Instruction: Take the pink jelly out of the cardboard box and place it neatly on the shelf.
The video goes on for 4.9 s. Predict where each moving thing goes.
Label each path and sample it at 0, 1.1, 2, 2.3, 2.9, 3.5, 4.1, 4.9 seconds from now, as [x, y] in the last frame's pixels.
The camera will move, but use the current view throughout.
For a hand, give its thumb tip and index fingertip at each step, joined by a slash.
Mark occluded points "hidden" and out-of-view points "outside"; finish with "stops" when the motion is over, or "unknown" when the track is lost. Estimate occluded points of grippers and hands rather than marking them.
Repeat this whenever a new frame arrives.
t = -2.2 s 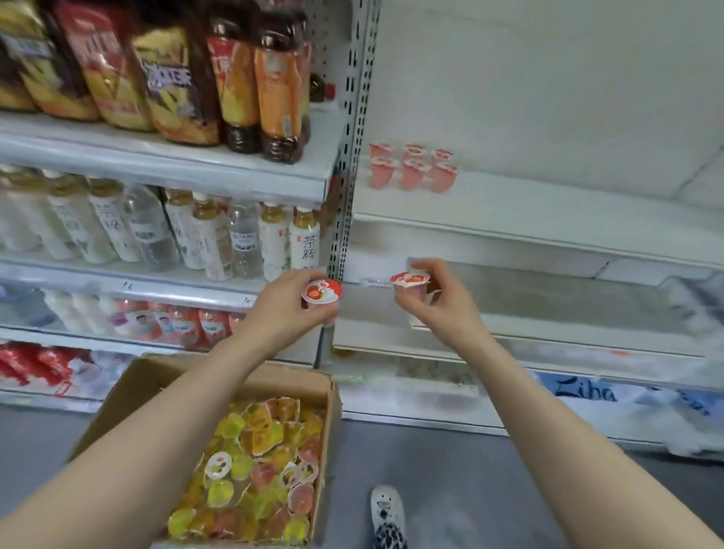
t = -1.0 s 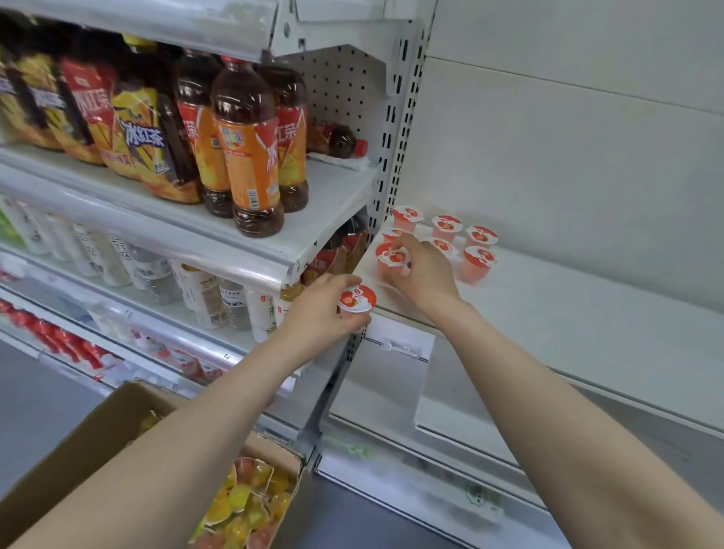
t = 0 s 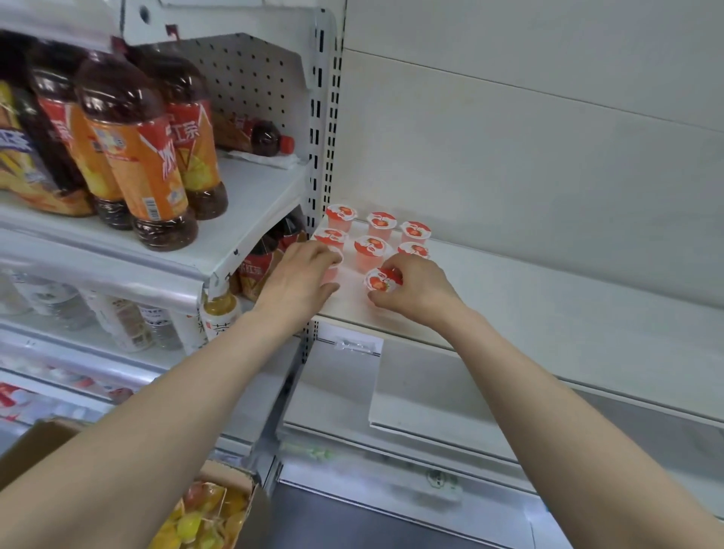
pink jelly cup: hidden hidden hidden hidden outside outside outside [417, 343]
pink jelly cup: hidden hidden outside outside hidden hidden outside [281, 384]
left hand: [335, 285]/[335, 256] [237, 373]/[248, 340] outside outside outside outside outside/[26, 543] [297, 404]/[294, 350]
right hand: [372, 294]/[384, 280] [333, 376]/[352, 332] outside outside outside outside outside [402, 356]/[417, 336]

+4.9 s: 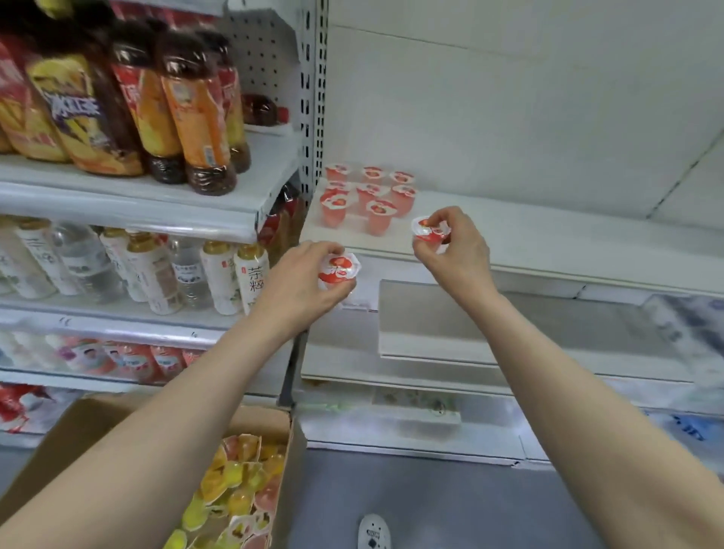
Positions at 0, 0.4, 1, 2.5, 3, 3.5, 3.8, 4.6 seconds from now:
pink jelly cup: [430, 232] [420, 215] stops
pink jelly cup: [338, 271] [361, 222] [403, 178] [438, 184] stops
left hand: [354, 280]/[343, 247] [377, 227]/[362, 201] [417, 184]/[402, 160] [416, 180]/[411, 173] [412, 180]/[406, 169] [293, 336]/[294, 318] [164, 502]/[165, 482] outside
right hand: [421, 242]/[429, 227] [413, 222]/[418, 209] [417, 209]/[423, 170] [432, 196]/[436, 180] [449, 194]/[450, 170] [365, 345]/[370, 315] [277, 500]/[274, 467] outside

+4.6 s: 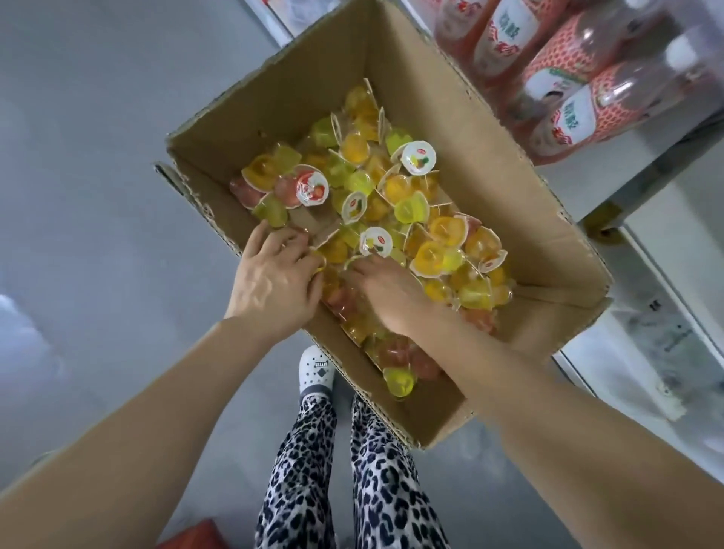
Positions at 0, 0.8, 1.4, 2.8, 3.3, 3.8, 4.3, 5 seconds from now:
pink jelly cup: [340, 300] [382, 266] [425, 241] hidden hidden hidden hidden hidden
left hand: [317, 269]/[314, 267] [314, 234]/[319, 205] [330, 197]/[313, 162] unknown
right hand: [358, 295]/[343, 274] [395, 285]/[393, 250] [416, 254]/[434, 220] unknown

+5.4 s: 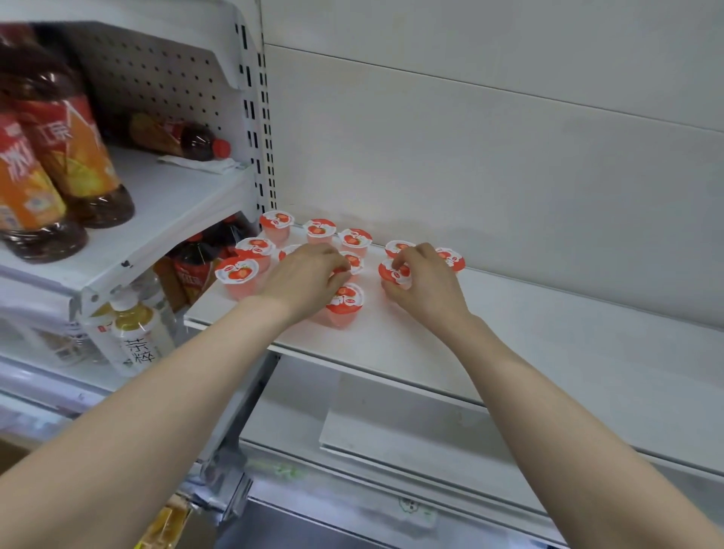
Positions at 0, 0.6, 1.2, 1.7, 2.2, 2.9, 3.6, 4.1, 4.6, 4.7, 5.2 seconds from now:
pink jelly cup: hidden hidden hidden outside outside outside outside outside outside outside [445, 329]
pink jelly cup: hidden hidden hidden hidden outside hidden hidden outside outside [29, 513] [258, 356]
left hand: [347, 268]/[348, 265] [307, 290]/[314, 268] outside/[6, 506] outside outside outside outside outside outside/[10, 499] outside/[67, 470] [275, 377]/[275, 325]
right hand: [387, 282]/[397, 268] [385, 296]/[394, 262] outside/[128, 500] outside outside outside outside outside outside/[152, 544] [191, 535]/[210, 514] [431, 332]/[448, 317]

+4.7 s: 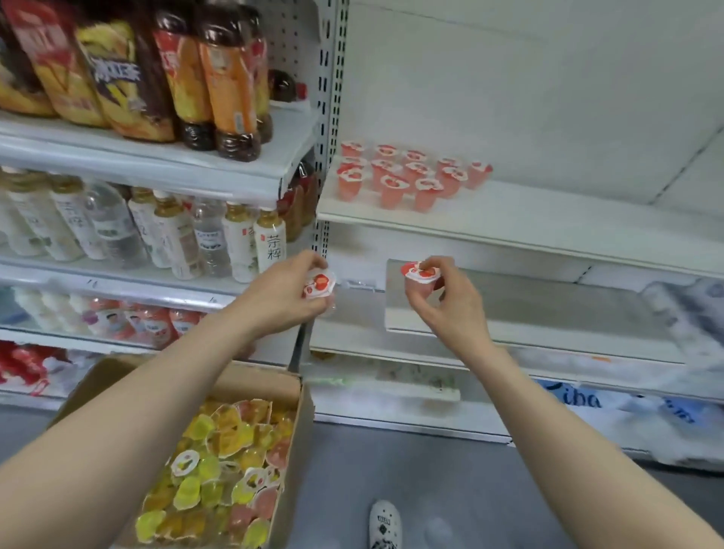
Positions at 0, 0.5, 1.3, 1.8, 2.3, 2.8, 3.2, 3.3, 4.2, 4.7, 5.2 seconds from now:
pink jelly cup: [421, 277] [506, 188] [486, 185] stops
pink jelly cup: [319, 286] [415, 201] [435, 193] [482, 189] [466, 197] [461, 196] stops
pink jelly cup: [64, 511] [64, 511] [64, 511] [64, 511] [64, 511] [64, 511] [64, 511] [64, 511] [64, 511] [87, 502] [110, 493]
left hand: [338, 299]/[328, 266] [432, 209]/[422, 182] [455, 199]/[440, 178] [500, 194]/[486, 178] [422, 203]/[430, 185] [420, 200]/[429, 186] [405, 208]/[413, 187] [387, 220]/[396, 198] [79, 532]/[82, 519] [33, 519]/[36, 518] [38, 515]/[32, 513]
right hand: [411, 288]/[421, 274] [500, 192]/[508, 182] [486, 196]/[492, 173] [479, 202]/[484, 179] [465, 208]/[470, 192] [460, 207]/[466, 190] [463, 212]/[467, 187] [451, 220]/[456, 194] [189, 481]/[183, 458] [74, 506]/[50, 513] [122, 481]/[122, 476]

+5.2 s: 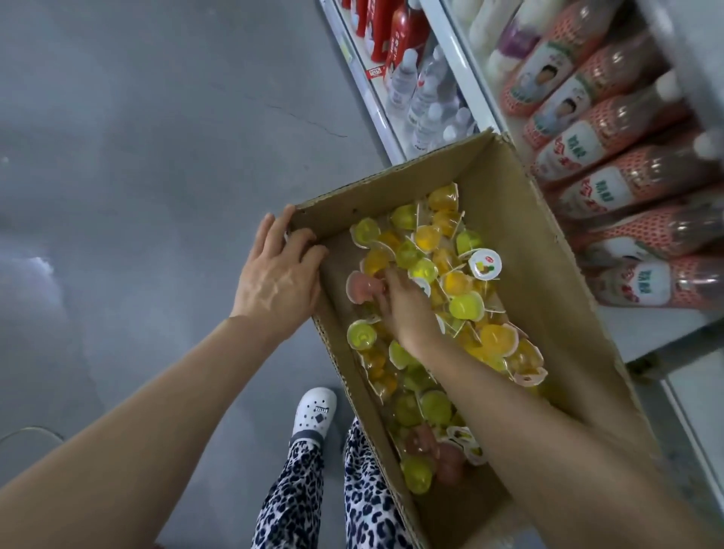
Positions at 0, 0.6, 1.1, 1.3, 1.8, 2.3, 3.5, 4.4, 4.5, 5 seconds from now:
pink jelly cup: hidden hidden [500, 356] [505, 359] [597, 453] hidden hidden hidden hidden hidden
pink jelly cup: [363, 288] [437, 340] [430, 344] [435, 345] [552, 524] hidden hidden hidden hidden hidden
left hand: [317, 268]/[314, 253] [412, 351]/[413, 316] [411, 344]/[408, 317] [421, 340]/[414, 313] [482, 414]/[494, 366] unknown
right hand: [379, 289]/[381, 281] [510, 330]/[518, 317] [486, 360]/[497, 329] [493, 360]/[511, 333] [584, 464]/[606, 447] unknown

